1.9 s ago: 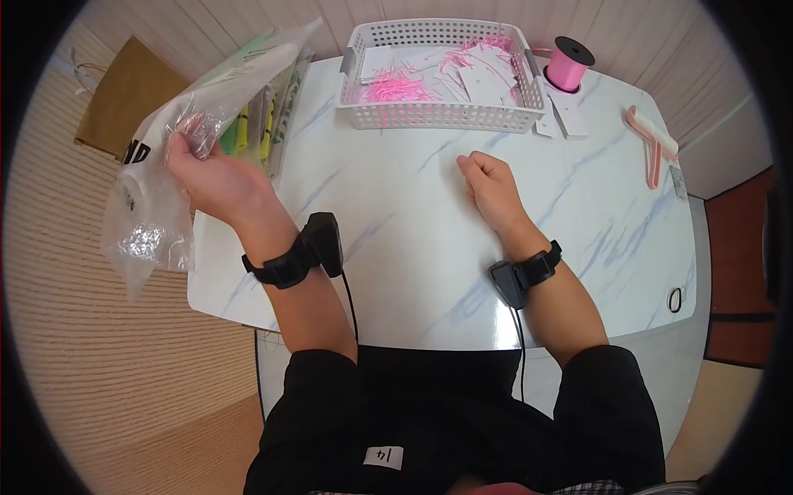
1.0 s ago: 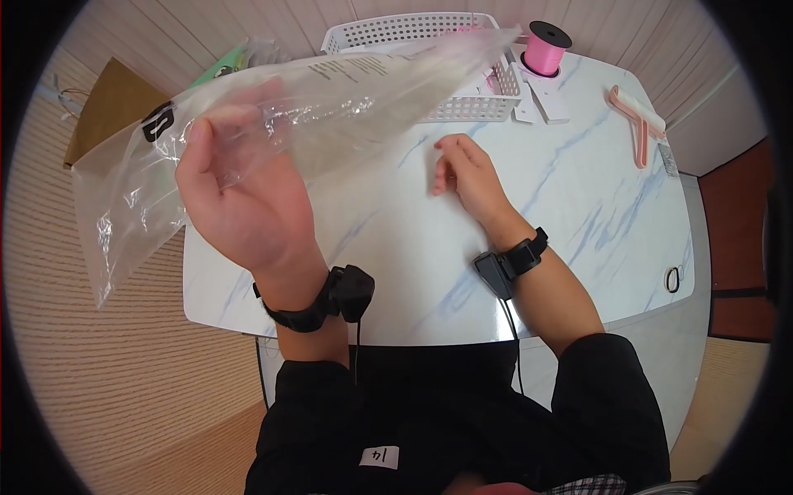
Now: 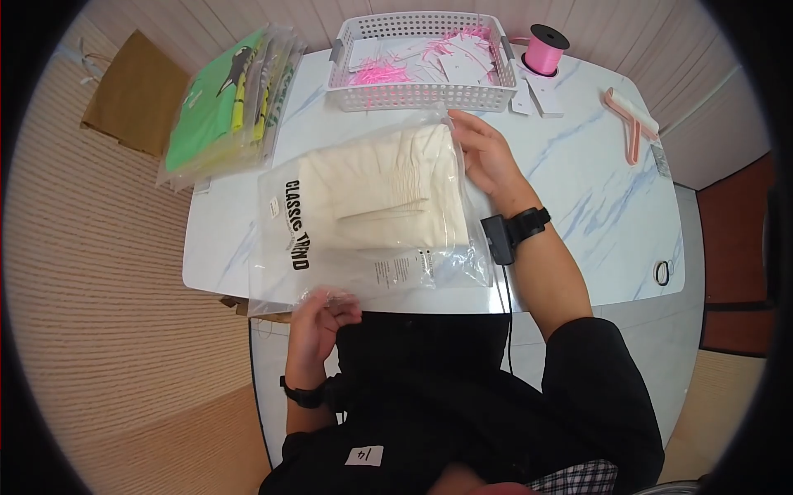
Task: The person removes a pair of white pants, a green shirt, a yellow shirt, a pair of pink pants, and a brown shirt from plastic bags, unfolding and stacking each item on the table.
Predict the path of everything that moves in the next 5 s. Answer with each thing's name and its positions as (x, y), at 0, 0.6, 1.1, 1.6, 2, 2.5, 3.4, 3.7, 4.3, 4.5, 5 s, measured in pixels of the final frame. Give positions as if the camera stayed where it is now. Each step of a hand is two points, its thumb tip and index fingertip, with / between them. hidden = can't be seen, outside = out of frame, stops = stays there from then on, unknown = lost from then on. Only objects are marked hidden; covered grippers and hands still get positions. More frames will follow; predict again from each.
clear CLASSIC TREND plastic bag: (369, 213) (369, 222) (380, 213) (385, 204) (387, 202) (387, 206) (389, 210) (395, 214) (392, 217) stops
white pants: (383, 194) (386, 201) (389, 194) (393, 189) (396, 188) (394, 187) (399, 194) (407, 199) stops
left hand: (312, 290)/(333, 293) (381, 250)/(376, 241) (492, 204)/(469, 204) (494, 212)/(472, 217) (501, 233)/(477, 231) (511, 257)/(489, 243) (512, 275)/(496, 272) (512, 295)/(492, 290) (510, 281)/(490, 281) (512, 287)/(492, 286) (508, 288)/(488, 286)
right hand: (456, 134)/(449, 113) (481, 179)/(470, 165) (497, 268)/(487, 262) (503, 272)/(496, 271) (502, 246)/(494, 246) (498, 226)/(489, 225) (493, 196)/(487, 194) (499, 172)/(494, 169) (502, 176)/(501, 173) (497, 168)/(498, 167) (499, 160)/(500, 162)

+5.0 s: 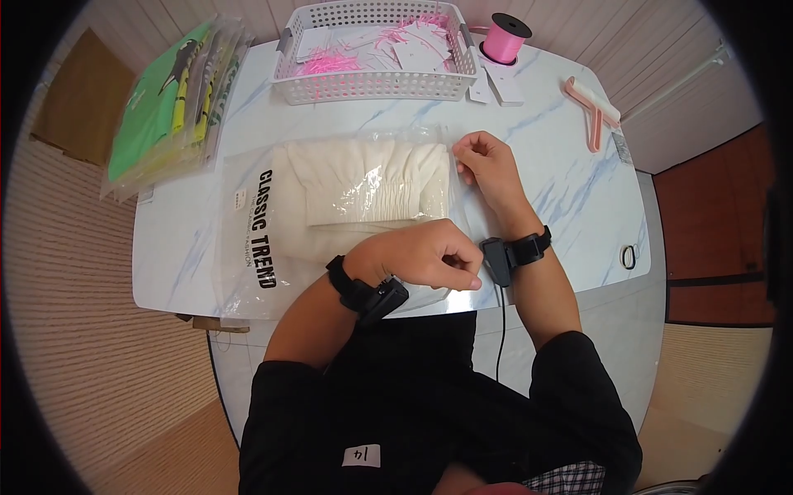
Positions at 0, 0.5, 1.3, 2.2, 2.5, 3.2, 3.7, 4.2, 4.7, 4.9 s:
white pants: (361, 200) (357, 197) (369, 205) (370, 206) (370, 207) (372, 205) (389, 202) (438, 196) (480, 235) (526, 208)
left hand: (476, 288)/(453, 288) (468, 275)/(456, 280) (378, 135)/(385, 143) (374, 131)/(383, 140) (375, 131)/(383, 139) (383, 134)/(387, 143) (374, 130)/(380, 137) (358, 129)/(366, 134) (361, 133)/(363, 142) (360, 135)/(362, 143)
right hand: (456, 150)/(458, 152) (456, 192)/(451, 183) (467, 172)/(465, 154) (441, 213)/(423, 177) (437, 211)/(427, 176) (428, 223)/(429, 157) (441, 212)/(426, 173) (515, 189)/(494, 147) (547, 187)/(535, 189) (583, 175)/(567, 166)

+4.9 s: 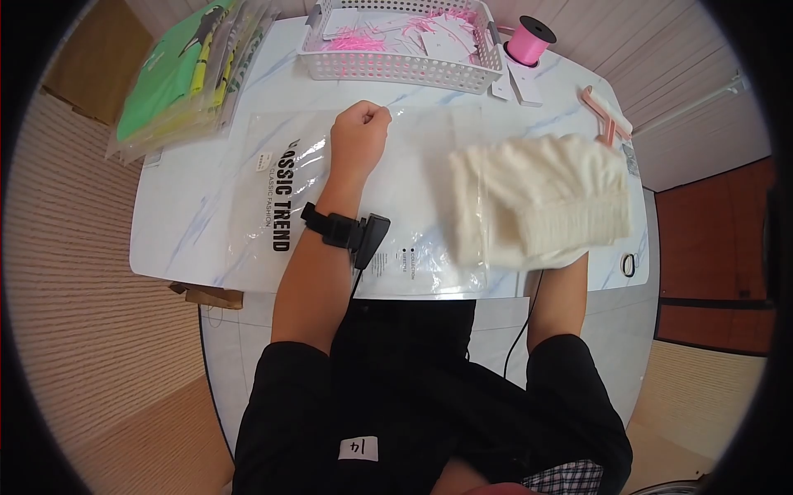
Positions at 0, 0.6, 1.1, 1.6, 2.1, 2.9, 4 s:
clear CLASSIC TREND plastic bag: (359, 199) (356, 199) (356, 199) (356, 195) (355, 193) (399, 154) (352, 97)
white pants: (540, 203) (573, 179) (582, 202) stops
left hand: (386, 114)/(386, 122) (391, 119)/(389, 128) (393, 119)/(391, 126) (396, 117)/(394, 125) (405, 116)/(404, 125) (373, 74)/(373, 50) (295, 13)/(284, 10)
right hand: (598, 177)/(583, 166) (632, 184)/(635, 142) (659, 179)/(663, 163) (456, 136)/(446, 117) (460, 130)/(452, 121) (503, 107)/(506, 105) (466, 134)/(448, 106)

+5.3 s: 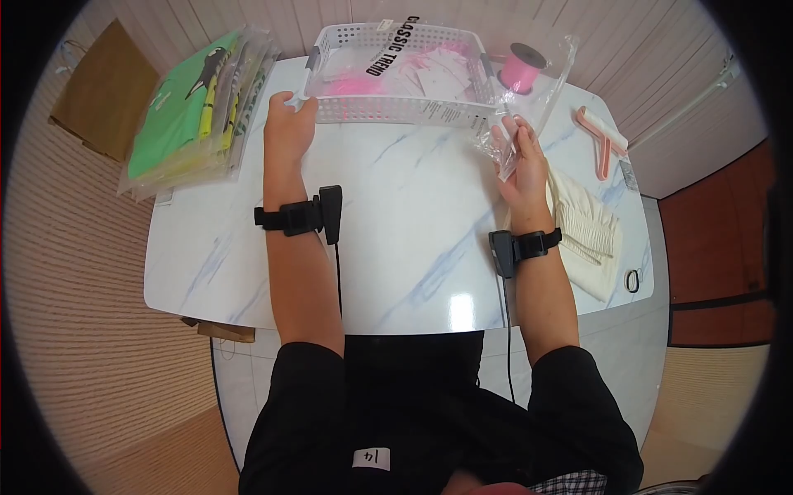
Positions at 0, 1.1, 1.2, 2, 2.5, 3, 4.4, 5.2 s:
clear CLASSIC TREND plastic bag: (428, 77) (431, 33) (416, 41) (426, 62) (423, 58) (414, 67) stops
white pants: (580, 231) (580, 231) (580, 231) (580, 231) (580, 231) (580, 231) (535, 232) (503, 241)
left hand: (307, 102)/(288, 96) (337, 82)/(337, 69) (340, 78)/(341, 65) (364, 105)/(370, 107) (367, 113)/(371, 123) (367, 157)/(364, 178) (412, 179)/(407, 192) (419, 185)/(418, 190)
right hand: (525, 129)/(516, 120) (545, 47)/(542, 24) (539, 49)/(536, 30) (523, 93)/(538, 81) (537, 72)/(539, 69) (448, 91)/(459, 99) (573, 243)/(569, 222) (578, 242)/(581, 221)

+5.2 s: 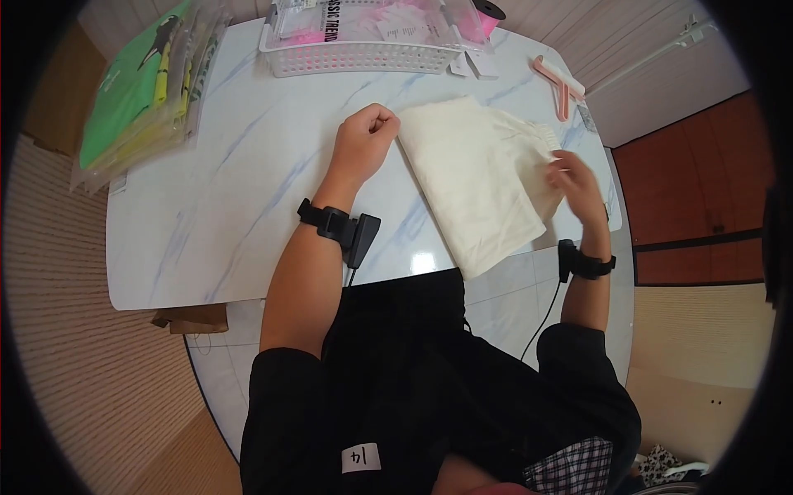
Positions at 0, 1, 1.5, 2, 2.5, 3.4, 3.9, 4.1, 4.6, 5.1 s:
white pants: (478, 177) (480, 174) (478, 174) (469, 180) (432, 188) (398, 195) (384, 198) (383, 199) (341, 205) (350, 204)
left hand: (395, 123)/(393, 129) (426, 137)/(425, 154) (431, 152)/(428, 165) (406, 160)/(412, 158) (262, 171)/(261, 173) (181, 229)/(173, 226) (274, 234)/(275, 195) (200, 242)/(218, 215) (169, 261)/(157, 251) (159, 263)/(154, 268)
right hand: (552, 173)/(552, 155) (492, 171)/(489, 155) (468, 194)/(461, 174) (488, 185)/(484, 172) (495, 183)/(489, 173) (497, 183)/(491, 178) (496, 183)/(489, 178) (497, 182)/(490, 178) (497, 182)/(490, 178) (565, 223)/(553, 194)

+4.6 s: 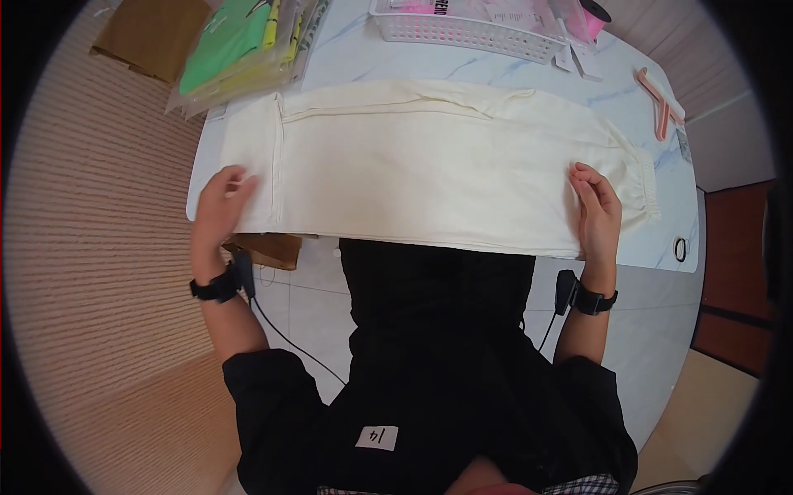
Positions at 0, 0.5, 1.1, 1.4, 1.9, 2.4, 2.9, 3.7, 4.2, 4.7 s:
white pants: (428, 163) (437, 164) (402, 198) (401, 276) (422, 179) (428, 168) (425, 163) (442, 156) stops
green shirt in plastic bag: (232, 35) (232, 35) (232, 35) (232, 35) (232, 35) (232, 35) (232, 35) (232, 27) (242, 53) (236, 84)
left hand: (252, 182)/(243, 172) (243, 184)/(237, 188) (123, 242)/(126, 232) (95, 256)/(94, 238) (158, 110)/(169, 97) (278, 177)/(265, 148) (284, 189)/(267, 160) (232, 57)/(242, 65) (247, 88)/(260, 92) (197, 108)/(202, 84)
right hand: (584, 180)/(577, 174) (641, 243)/(636, 209) (623, 271)/(627, 255) (667, 287)/(669, 274) (670, 187)/(676, 172) (625, 198)/(631, 177) (625, 161)/(632, 139) (548, 114)/(537, 112) stops

